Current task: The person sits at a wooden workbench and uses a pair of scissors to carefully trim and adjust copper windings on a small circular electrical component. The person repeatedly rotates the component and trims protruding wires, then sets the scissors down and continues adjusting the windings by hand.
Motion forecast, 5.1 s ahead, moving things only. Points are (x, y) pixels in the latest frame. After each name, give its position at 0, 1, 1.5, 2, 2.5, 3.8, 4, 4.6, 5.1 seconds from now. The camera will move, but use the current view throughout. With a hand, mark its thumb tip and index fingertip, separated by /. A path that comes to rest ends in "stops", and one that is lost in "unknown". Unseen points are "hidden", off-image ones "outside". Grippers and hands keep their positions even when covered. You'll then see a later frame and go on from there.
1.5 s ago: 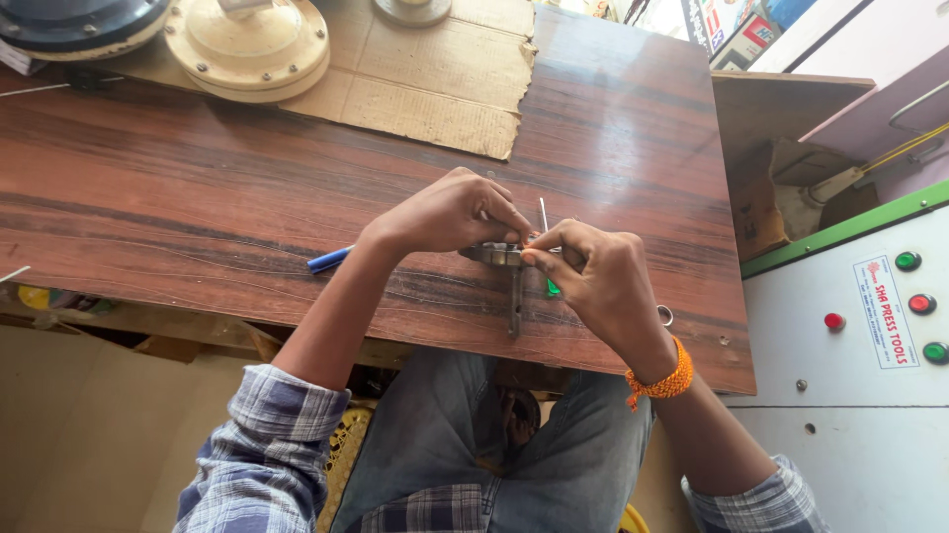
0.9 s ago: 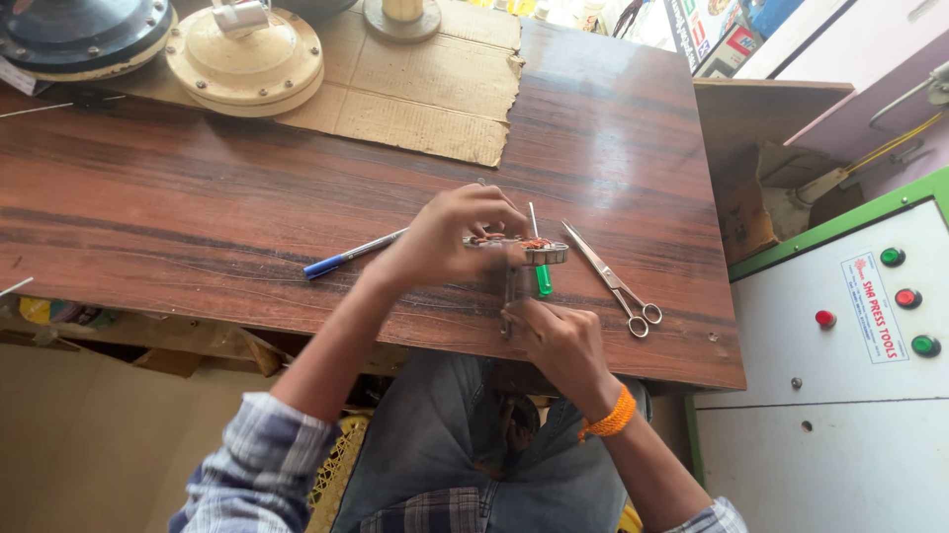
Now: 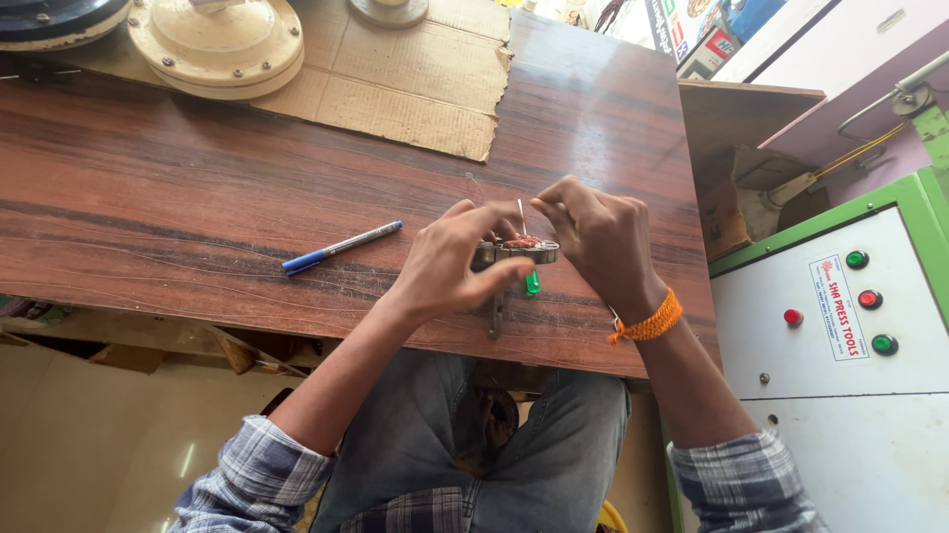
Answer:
left hand: (526, 263)/(520, 201) (497, 233)/(519, 239) (521, 281)/(543, 235) (507, 265)/(530, 233) (509, 272)/(534, 238) (511, 276)/(523, 240) (513, 274)/(522, 235) (533, 235)/(545, 229) (525, 236)/(520, 236)
right hand: (534, 201)/(549, 203) (525, 283)/(531, 284) (551, 340)/(539, 333) (551, 236)/(564, 238) (555, 222)/(567, 223) (557, 207)/(576, 207) (551, 180)/(569, 186) (519, 177)/(539, 177) (529, 273)/(533, 271)

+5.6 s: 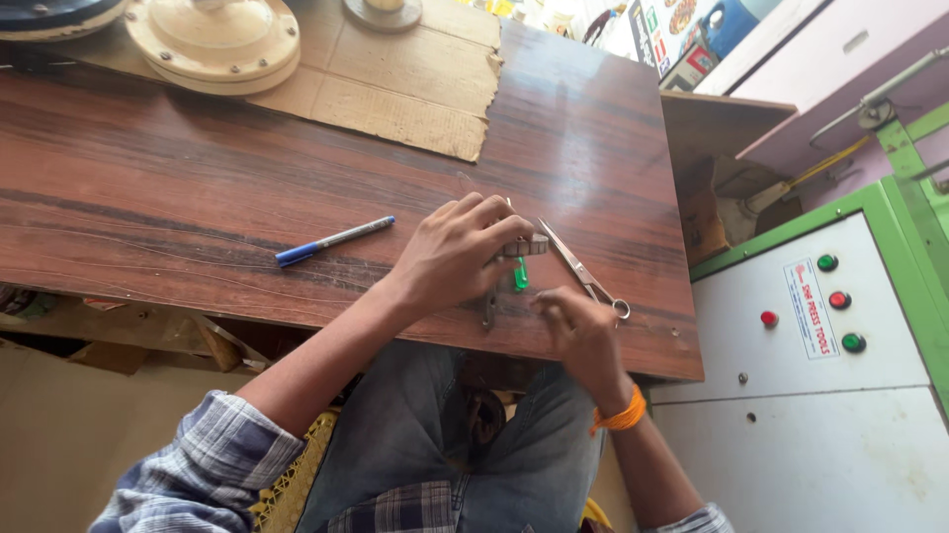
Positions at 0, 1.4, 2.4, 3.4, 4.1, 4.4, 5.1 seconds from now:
left hand: (521, 274)/(529, 229) (496, 231)/(514, 230) (504, 270)/(516, 234) (498, 234)/(515, 224) (510, 265)/(516, 228) (508, 269)/(510, 232) (512, 234)/(518, 226)
right hand: (545, 303)/(537, 299) (525, 252)/(528, 250) (541, 234)/(548, 239) (505, 266)/(509, 257) (546, 272)/(544, 269) (536, 250)/(549, 251) (514, 222)/(526, 220)

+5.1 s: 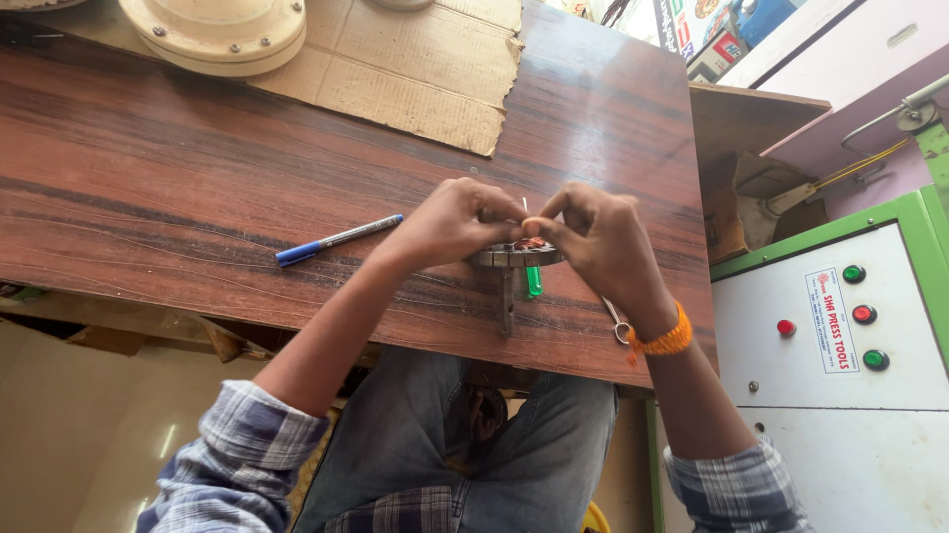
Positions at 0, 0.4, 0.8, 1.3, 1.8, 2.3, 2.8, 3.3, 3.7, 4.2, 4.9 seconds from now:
left hand: (527, 235)/(533, 225) (503, 237)/(521, 229) (526, 277)/(538, 234) (516, 271)/(531, 235) (511, 277)/(528, 243) (508, 276)/(524, 243) (504, 275)/(522, 245) (507, 270)/(525, 240) (515, 272)/(519, 244) (531, 280)/(521, 235) (506, 241)/(520, 229)
right hand: (530, 222)/(543, 221) (527, 270)/(523, 266) (556, 301)/(543, 295) (550, 235)/(555, 231) (558, 236)/(560, 229) (560, 237)/(566, 230) (567, 242)/(567, 236) (568, 212)/(572, 209) (566, 227)/(573, 224) (536, 163)/(544, 161) (534, 225)/(544, 222)

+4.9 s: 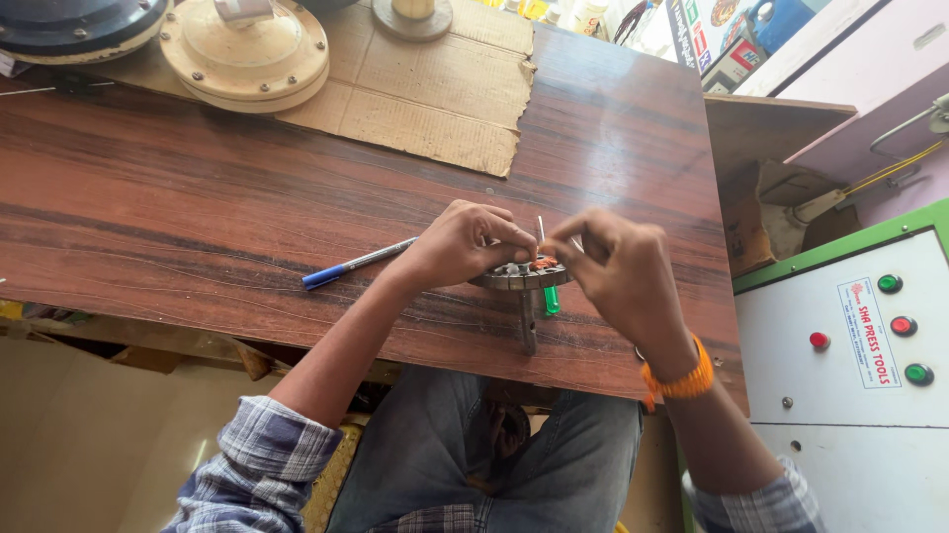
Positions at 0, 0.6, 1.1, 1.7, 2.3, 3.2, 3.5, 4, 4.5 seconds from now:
left hand: (523, 259)/(536, 247) (524, 254)/(543, 245) (532, 296)/(550, 255) (507, 303)/(516, 249) (408, 279)/(430, 274) (340, 227)/(370, 250) (343, 220)/(370, 242) (340, 216)/(370, 242) (366, 225)/(390, 250)
right hand: (549, 244)/(559, 241) (536, 302)/(533, 292) (549, 337)/(546, 326) (631, 346)/(628, 331) (594, 337)/(596, 337) (585, 329)/(585, 327) (589, 323)/(589, 322) (596, 317)/(594, 322) (628, 328)/(622, 332)

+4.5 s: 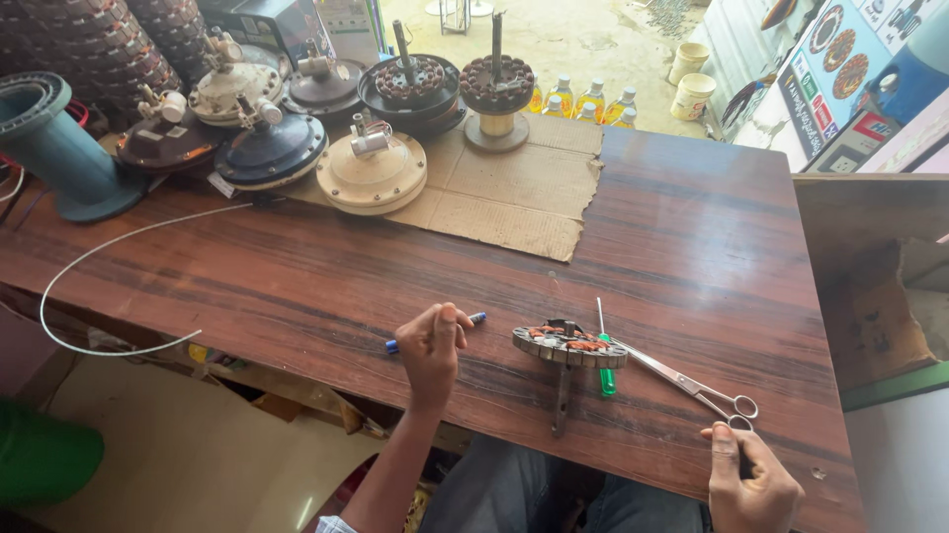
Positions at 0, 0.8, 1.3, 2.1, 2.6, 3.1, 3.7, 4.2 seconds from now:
left hand: (448, 304)/(468, 327) (474, 305)/(489, 330) (487, 328)/(497, 349) (479, 322)/(489, 344) (481, 332)/(492, 351) (479, 341)/(492, 360) (474, 341)/(489, 361) (478, 326)/(492, 344)
right hand: (720, 427)/(715, 431) (739, 418)/(728, 425) (748, 420)/(748, 421) (730, 425)/(730, 422) (735, 424)/(734, 421) (736, 432)/(737, 431) (735, 433)/(735, 430) (727, 418)/(730, 414)

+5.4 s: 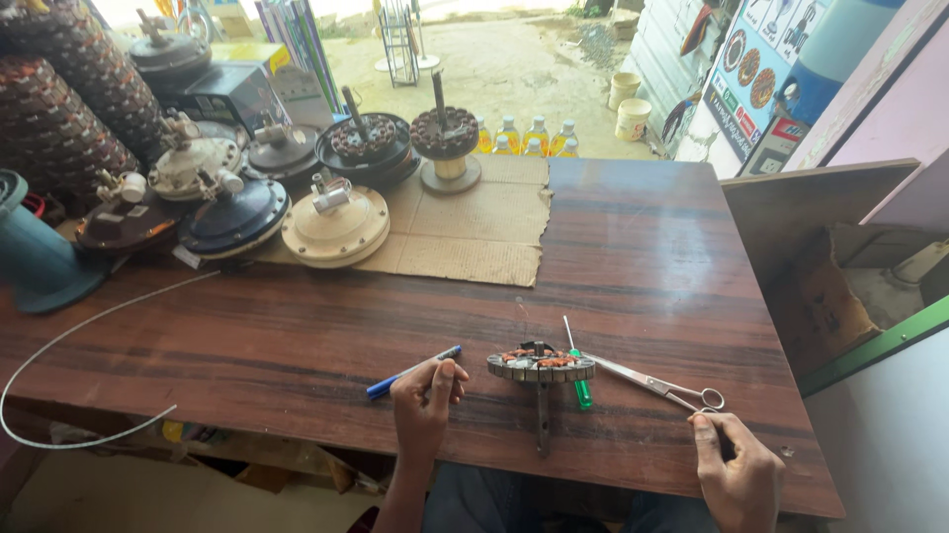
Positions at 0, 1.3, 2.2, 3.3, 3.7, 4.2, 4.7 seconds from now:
left hand: (449, 360)/(461, 378) (455, 358)/(471, 375) (462, 374)/(468, 373) (470, 374)/(476, 375) (468, 376)/(475, 375) (574, 404)/(576, 375) (549, 394)/(559, 368)
right hand: (701, 417)/(702, 415) (715, 412)/(715, 410) (720, 423)/(720, 428) (574, 403)/(578, 388) (595, 410)/(582, 418) (598, 419)/(590, 421) (643, 430)/(632, 433)

